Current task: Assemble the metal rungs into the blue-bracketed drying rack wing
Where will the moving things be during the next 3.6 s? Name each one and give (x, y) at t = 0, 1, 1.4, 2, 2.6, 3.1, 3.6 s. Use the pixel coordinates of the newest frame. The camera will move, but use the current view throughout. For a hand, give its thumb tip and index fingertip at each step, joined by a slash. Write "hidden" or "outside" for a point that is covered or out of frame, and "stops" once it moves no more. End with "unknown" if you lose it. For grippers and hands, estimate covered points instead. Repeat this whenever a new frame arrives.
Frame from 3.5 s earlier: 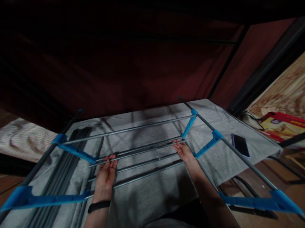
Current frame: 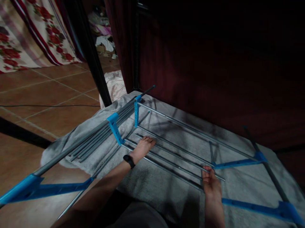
metal rung: (172, 154) (169, 147) stops
left hand: (154, 145)/(155, 148) (148, 141)/(151, 139) (147, 141)/(151, 139) (151, 141)/(151, 139) (152, 142)/(152, 140) stops

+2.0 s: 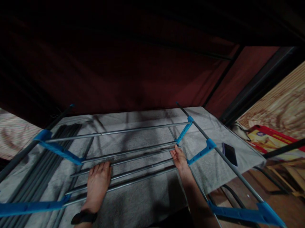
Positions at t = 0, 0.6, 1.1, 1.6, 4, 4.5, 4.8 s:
left hand: (110, 168)/(110, 165) (111, 168)/(112, 165) (111, 167)/(112, 167) (113, 168)/(114, 165) (113, 169)/(116, 170) stops
right hand: (175, 145)/(177, 149) (175, 147)/(176, 147) (175, 146)/(177, 148) (175, 147)/(177, 148) (166, 166)/(166, 163) (178, 150)/(178, 149) unknown

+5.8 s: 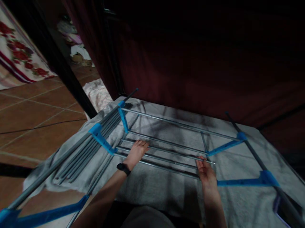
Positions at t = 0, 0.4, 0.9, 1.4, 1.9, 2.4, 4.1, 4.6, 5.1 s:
metal rung: (163, 151) (164, 148) (162, 145) (162, 144) (162, 143) (161, 143) (166, 142) stops
left hand: (149, 148)/(148, 148) (150, 147)/(147, 147) (146, 144)/(145, 143) (146, 144)/(145, 143) (146, 144)/(146, 143) (147, 143)/(147, 142) (147, 138)/(151, 135) (147, 139)/(150, 137) (145, 139)/(151, 133)
right hand: (203, 160)/(205, 160) (204, 158)/(205, 159) (202, 150)/(205, 152) (204, 147)/(207, 146) stops

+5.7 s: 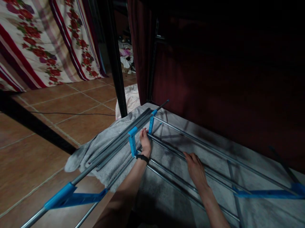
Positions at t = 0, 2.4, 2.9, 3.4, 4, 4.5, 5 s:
blue-bracketed rack frame: (173, 181) (167, 177) hidden hidden (167, 176) stops
left hand: (145, 131)/(147, 130) (149, 125)/(150, 128) unknown
right hand: (191, 162)/(183, 154) (149, 131)/(150, 134) (149, 132)/(149, 134) (150, 132)/(149, 134) stops

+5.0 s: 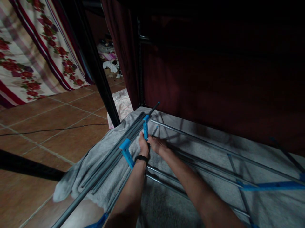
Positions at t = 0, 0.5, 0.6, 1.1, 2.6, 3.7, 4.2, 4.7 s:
metal rung: (190, 158) (190, 158) (190, 158) (189, 159) (188, 159) (190, 159) (189, 160) (182, 158)
blue-bracketed rack frame: (172, 184) (172, 184) (171, 184) (171, 184) (172, 183) (172, 184) (174, 185) (178, 184)
right hand: (148, 142)/(145, 140) (148, 141)/(146, 139) (148, 141)/(146, 139) (147, 141)/(146, 141) (150, 141)/(148, 142) (154, 143)/(153, 143) (152, 143)/(151, 142) (171, 171)/(166, 162)

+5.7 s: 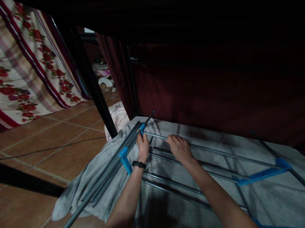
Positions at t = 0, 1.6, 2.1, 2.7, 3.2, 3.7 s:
blue-bracketed rack frame: hidden (175, 191) (181, 187) (189, 190) (189, 187) (195, 191)
metal rung: (200, 148) (202, 148) (196, 144) (196, 145) (187, 152) (195, 145)
right hand: (168, 141)/(168, 143) (168, 140)/(170, 142) (167, 139)/(167, 139) (170, 139)/(167, 136) (190, 138)/(182, 135) outside/(299, 150)

